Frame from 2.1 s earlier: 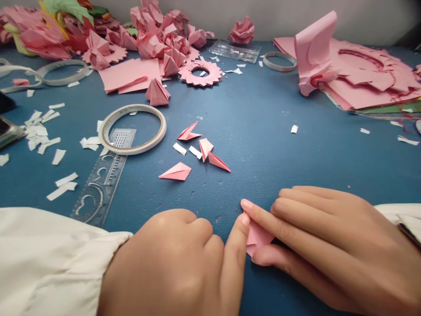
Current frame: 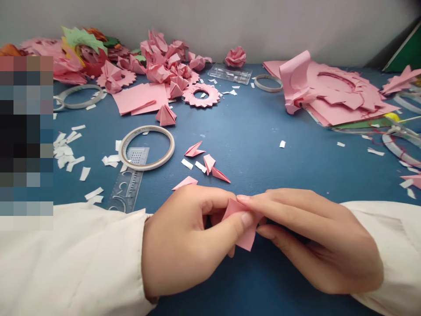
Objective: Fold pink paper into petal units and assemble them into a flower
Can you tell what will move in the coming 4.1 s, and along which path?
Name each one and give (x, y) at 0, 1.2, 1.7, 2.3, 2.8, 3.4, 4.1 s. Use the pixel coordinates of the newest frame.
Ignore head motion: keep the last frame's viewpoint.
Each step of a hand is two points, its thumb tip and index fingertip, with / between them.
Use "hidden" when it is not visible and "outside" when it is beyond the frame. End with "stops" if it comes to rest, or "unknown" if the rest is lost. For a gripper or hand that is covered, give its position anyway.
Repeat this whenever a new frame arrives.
small pink paper square: (243, 224) (248, 245) (248, 247) (248, 248) (250, 248) (251, 242) (253, 237)
left hand: (252, 216)/(239, 254) (255, 228)/(229, 267) (248, 228)/(221, 263) (253, 234)/(224, 274) (250, 227)/(218, 269) (236, 219)/(224, 263) (242, 222)/(216, 260)
right hand: (259, 223)/(229, 201) (249, 244)/(231, 231) (261, 237)/(234, 224) (263, 242)/(237, 235) (268, 226)/(244, 231) (271, 226)/(248, 232) (253, 225)/(247, 235)

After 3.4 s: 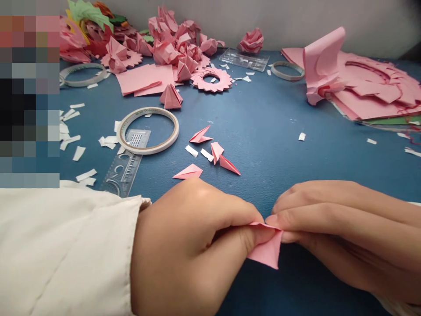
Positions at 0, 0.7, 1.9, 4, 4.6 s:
left hand: (248, 214)/(230, 267) (254, 219)/(220, 262) (243, 216)/(224, 270) (243, 208)/(237, 241) (248, 209)/(237, 248)
right hand: (301, 226)/(262, 231) (269, 224)/(260, 235) (269, 224)/(260, 234) (286, 220)/(267, 223) (284, 226)/(270, 234)

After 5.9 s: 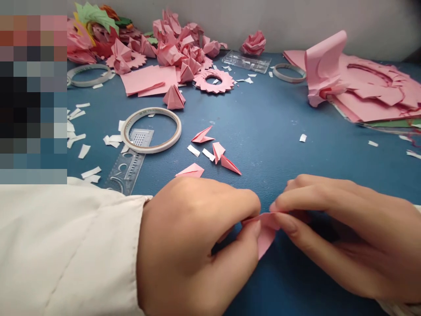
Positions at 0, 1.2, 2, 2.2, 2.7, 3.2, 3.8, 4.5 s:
small pink paper square: (266, 232) (262, 233) (263, 248) (263, 249) (267, 232) (282, 227) (279, 214) (280, 206)
left hand: (252, 211)/(241, 247) (235, 217)/(223, 249) (252, 213)/(230, 249) (251, 209)/(239, 249) (318, 247)/(273, 233) (241, 203)/(248, 212) (230, 203)/(241, 219) (232, 198)/(239, 225)
right hand: (258, 240)/(268, 220) (281, 213)/(240, 202) (275, 237)/(244, 219) (283, 239)/(254, 224) unknown

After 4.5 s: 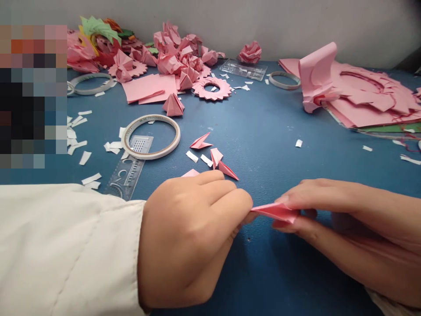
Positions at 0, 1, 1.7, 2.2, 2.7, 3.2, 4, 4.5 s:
small pink paper square: (276, 212) (277, 215) (277, 213) (274, 201) (276, 200) (274, 204) (273, 184) (270, 190)
left hand: (229, 204)/(237, 231) (232, 207)/(237, 230) (228, 202)/(238, 231) (220, 196)/(223, 238) (227, 188)/(240, 217) (222, 187)/(244, 210) (228, 184)/(242, 199) (228, 189)/(239, 213)
right hand: (265, 242)/(279, 220) (271, 237)/(283, 217) (262, 227)/(274, 210) (271, 215)/(271, 203) (294, 206)/(268, 211) (267, 221)/(278, 199) (285, 186)/(279, 201) (276, 189)/(276, 205)

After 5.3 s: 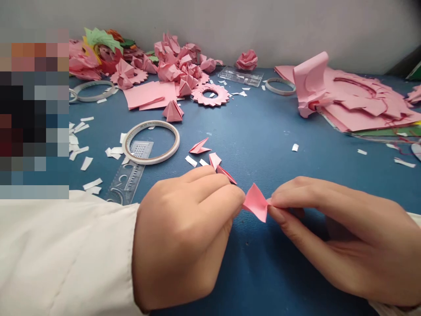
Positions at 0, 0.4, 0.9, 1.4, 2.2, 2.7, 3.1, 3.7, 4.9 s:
small pink paper square: (256, 203) (254, 213) (252, 218) (251, 219) (249, 218) (253, 231) (252, 211) (256, 218) (252, 225)
left hand: (253, 205)/(252, 204) (209, 199)/(225, 223) (226, 206)/(226, 233) (231, 206)/(231, 233) (231, 216)/(232, 244) (222, 212)/(236, 237) (248, 227)/(245, 226) (248, 229)/(241, 237) (229, 216)/(251, 235)
right hand: (271, 201)/(269, 222) (271, 210)/(262, 223) (264, 210)/(259, 226) (260, 212)/(257, 229) (263, 209)/(257, 228) (264, 211)/(261, 231) (260, 204)/(260, 227) (263, 203)/(262, 228) (259, 221)/(256, 230)

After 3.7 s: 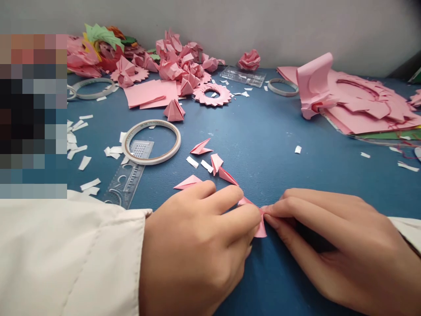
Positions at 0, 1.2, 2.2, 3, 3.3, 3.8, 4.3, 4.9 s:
small pink paper square: (259, 222) (255, 229) (255, 235) (263, 211) (254, 212) (256, 221) (255, 221) (253, 217)
left hand: (252, 234)/(243, 241) (231, 220)/(254, 240) (265, 225)/(262, 210) (223, 199)/(231, 227) (221, 203)/(230, 228) (241, 201)/(244, 227) (243, 204)/(241, 228) (226, 208)/(232, 229)
right hand: (266, 207)/(265, 232) (263, 226)/(258, 235) (270, 226)/(261, 244) (273, 208)/(261, 219) (268, 212)/(259, 223) (269, 210)/(263, 232) (263, 206)/(253, 223) (259, 255)/(262, 237)

